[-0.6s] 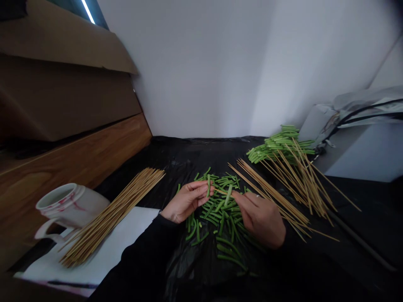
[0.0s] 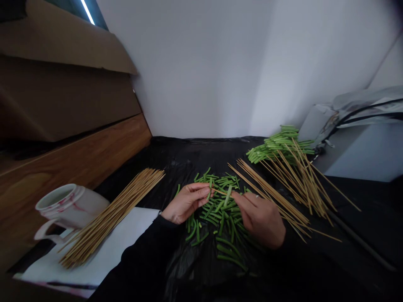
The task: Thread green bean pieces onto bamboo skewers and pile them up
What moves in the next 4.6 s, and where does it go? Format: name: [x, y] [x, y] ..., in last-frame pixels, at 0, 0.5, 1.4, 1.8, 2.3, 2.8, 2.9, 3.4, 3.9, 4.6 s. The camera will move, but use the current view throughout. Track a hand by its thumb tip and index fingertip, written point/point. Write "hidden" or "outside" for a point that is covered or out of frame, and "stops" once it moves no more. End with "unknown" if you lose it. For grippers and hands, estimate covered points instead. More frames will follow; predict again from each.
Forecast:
bamboo skewer: [268, 212] [270, 213] [269, 211] [270, 214] [268, 220] [268, 220] [268, 221] [267, 224] [267, 224] [278, 215]
green bean piece: [228, 196] [228, 197] [230, 200] [230, 200] [228, 201] [227, 202] [227, 202] [226, 203] [226, 203] [236, 187]
green bean piece: [210, 188] [209, 192] [211, 197] [213, 197] [214, 199] [216, 200] [217, 200] [221, 203] [223, 203] [233, 186]
left hand: [211, 190]/[211, 186] [212, 192]/[211, 189] [215, 195]/[214, 192] [216, 197]/[215, 193] [216, 198]/[215, 194] [218, 200]/[217, 195] [218, 200]/[217, 196] [221, 203]/[220, 199] [223, 205]/[222, 200] [205, 182]/[207, 177]
right hand: [242, 204]/[231, 194] [244, 205]/[231, 194] [243, 205]/[233, 202] [241, 205]/[234, 208] [240, 207]/[235, 213] [239, 208]/[235, 216] [238, 208]/[235, 216] [236, 209]/[234, 216] [236, 209]/[233, 216] [246, 197]/[239, 194]

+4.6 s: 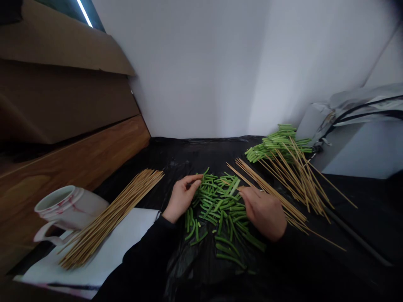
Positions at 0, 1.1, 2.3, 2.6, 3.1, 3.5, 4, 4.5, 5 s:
bamboo skewer: [276, 213] [266, 211] [268, 214] [269, 215] [270, 217] [268, 218] [267, 219] [266, 217] [273, 212]
green bean piece: [235, 186] [229, 192] [228, 194] [228, 195] [228, 197] [227, 198] [226, 200] [225, 199] [233, 190]
green bean piece: [232, 185] [226, 192] [225, 193] [225, 194] [225, 197] [224, 197] [223, 199] [222, 198] [230, 189]
green bean piece: [201, 179] [206, 183] [211, 188] [210, 190] [211, 195] [212, 196] [214, 198] [219, 198] [227, 187]
left hand: [203, 182]/[206, 177] [208, 184]/[209, 180] [211, 189]/[213, 185] [212, 190]/[214, 187] [214, 193]/[215, 192] [215, 195]/[216, 192] [216, 197]/[216, 194] [219, 197]/[220, 194] [204, 188]/[207, 185]
right hand: [245, 196]/[238, 193] [239, 202]/[232, 197] [239, 202]/[231, 196] [240, 202]/[232, 198] [240, 204]/[231, 202] [239, 205]/[232, 208] [237, 207]/[231, 210] [237, 204]/[231, 206] [242, 198]/[235, 194]

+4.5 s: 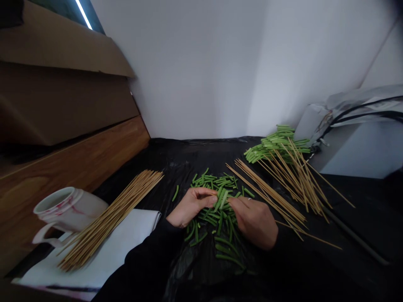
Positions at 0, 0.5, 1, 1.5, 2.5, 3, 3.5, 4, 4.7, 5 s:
bamboo skewer: [264, 216] [272, 212] [270, 214] [266, 212] [267, 214] [266, 214] [267, 216] [264, 219] stops
green bean piece: [224, 200] [232, 191] [229, 192] [228, 194] [227, 195] [227, 196] [226, 198] [225, 200] stops
green bean piece: [221, 199] [228, 189] [226, 191] [225, 192] [224, 194] [224, 194] [223, 197] [222, 199] stops
green bean piece: [218, 198] [225, 187] [223, 190] [222, 192] [221, 192] [221, 193] [220, 196] [219, 198] stops
green bean piece: hidden hidden hidden [209, 183] [211, 187] [210, 188] [211, 193] [212, 195] stops
left hand: [217, 197]/[219, 194] [203, 188]/[206, 185] [201, 188]/[207, 188] [210, 189]/[210, 184] [210, 189]/[212, 187] [211, 190]/[212, 188] [214, 193]/[214, 193] [214, 195]/[215, 194] [215, 197]/[216, 196] [215, 199]/[216, 198]
right hand: [236, 204]/[230, 206] [241, 198]/[234, 194] [240, 200]/[232, 196] [238, 201]/[231, 197] [239, 202]/[230, 197] [239, 203]/[230, 198] [239, 205]/[229, 201] [237, 206]/[232, 210] stops

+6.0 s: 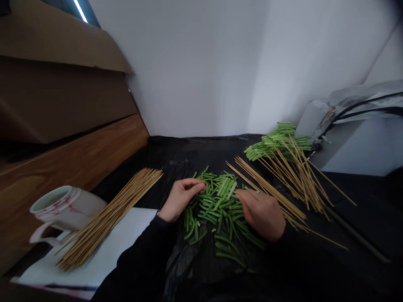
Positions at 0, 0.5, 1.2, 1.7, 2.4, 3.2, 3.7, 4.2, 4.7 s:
green bean piece: [232, 190] [232, 189] [232, 189] [231, 189] [229, 192] [229, 193] [228, 195] stops
green bean piece: [229, 188] [229, 187] [229, 188] [228, 188] [226, 190] [225, 191] [225, 193] [224, 194] [224, 196]
green bean piece: [225, 187] [226, 186] [226, 187] [225, 187] [223, 189] [222, 191] [222, 192] [221, 194] [221, 195]
green bean piece: [222, 185] [223, 185] [222, 185] [222, 185] [220, 187] [219, 189] [219, 190] [219, 192] [218, 194]
green bean piece: hidden hidden hidden hidden [210, 182] [212, 183] [211, 188] [211, 190] [212, 192]
left hand: [207, 186]/[207, 185] [221, 204]/[217, 201] [214, 194]/[210, 190] [226, 207]/[226, 206] [210, 187]/[212, 180] [213, 189]/[213, 184] [212, 188]/[213, 185] [214, 190]/[214, 190] [214, 193]/[215, 192]

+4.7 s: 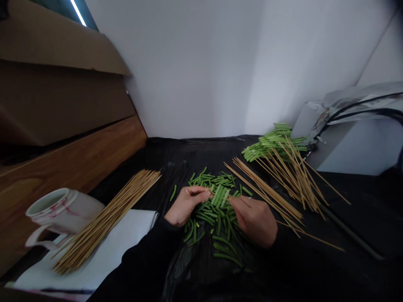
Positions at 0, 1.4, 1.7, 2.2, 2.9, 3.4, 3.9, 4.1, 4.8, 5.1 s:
bamboo skewer: [264, 216] [263, 213] [261, 212] [254, 207] [252, 212] [254, 213] [254, 214] [254, 212] [250, 215] [250, 215]
green bean piece: [225, 198] [224, 197] [223, 195] [214, 190] stops
left hand: [211, 194]/[213, 193] [214, 197]/[214, 192] [213, 194]/[212, 190] [212, 191]/[211, 192] [213, 192]/[211, 193] [211, 191]/[212, 191] [212, 193]/[211, 192] [208, 186]/[208, 185] stops

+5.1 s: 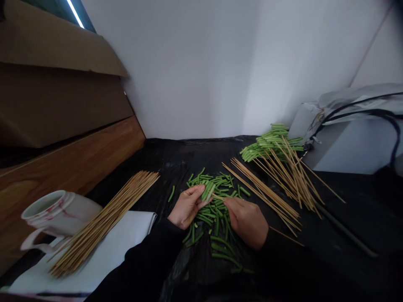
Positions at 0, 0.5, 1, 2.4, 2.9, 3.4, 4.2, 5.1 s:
bamboo skewer: [247, 215] [246, 215] [269, 189] [258, 201] [258, 202] [258, 203] [258, 207] [238, 186]
green bean piece: [210, 193] [210, 193] [232, 169] [221, 185] [221, 185] [221, 186] [219, 188] [194, 169]
green bean piece: hidden hidden [229, 167] [217, 184] [218, 184] [218, 184] [216, 187] [191, 167]
green bean piece: hidden hidden [226, 165] [214, 183] [215, 182] [215, 184] [214, 185] [189, 166]
green bean piece: hidden hidden [223, 164] [212, 182] [212, 182] [212, 182] [211, 185] [186, 165]
green bean piece: hidden hidden [221, 163] [209, 181] [210, 181] [210, 182] [209, 183] [184, 164]
green bean piece: hidden hidden hidden [205, 175] [206, 176] [206, 178] [207, 181] [182, 164]
left hand: [207, 187]/[208, 188] [206, 187]/[209, 189] [229, 203]/[229, 202] [206, 178]/[207, 176] [207, 178]/[208, 176] [206, 179]/[207, 177] [209, 182]/[210, 181] [189, 171]/[186, 168]
right hand: [229, 205]/[224, 208] [228, 204]/[222, 207] [250, 183]/[246, 177] [242, 197]/[231, 189] [241, 198]/[231, 189] [242, 199]/[230, 190] [242, 202]/[230, 191] [248, 193]/[237, 184]

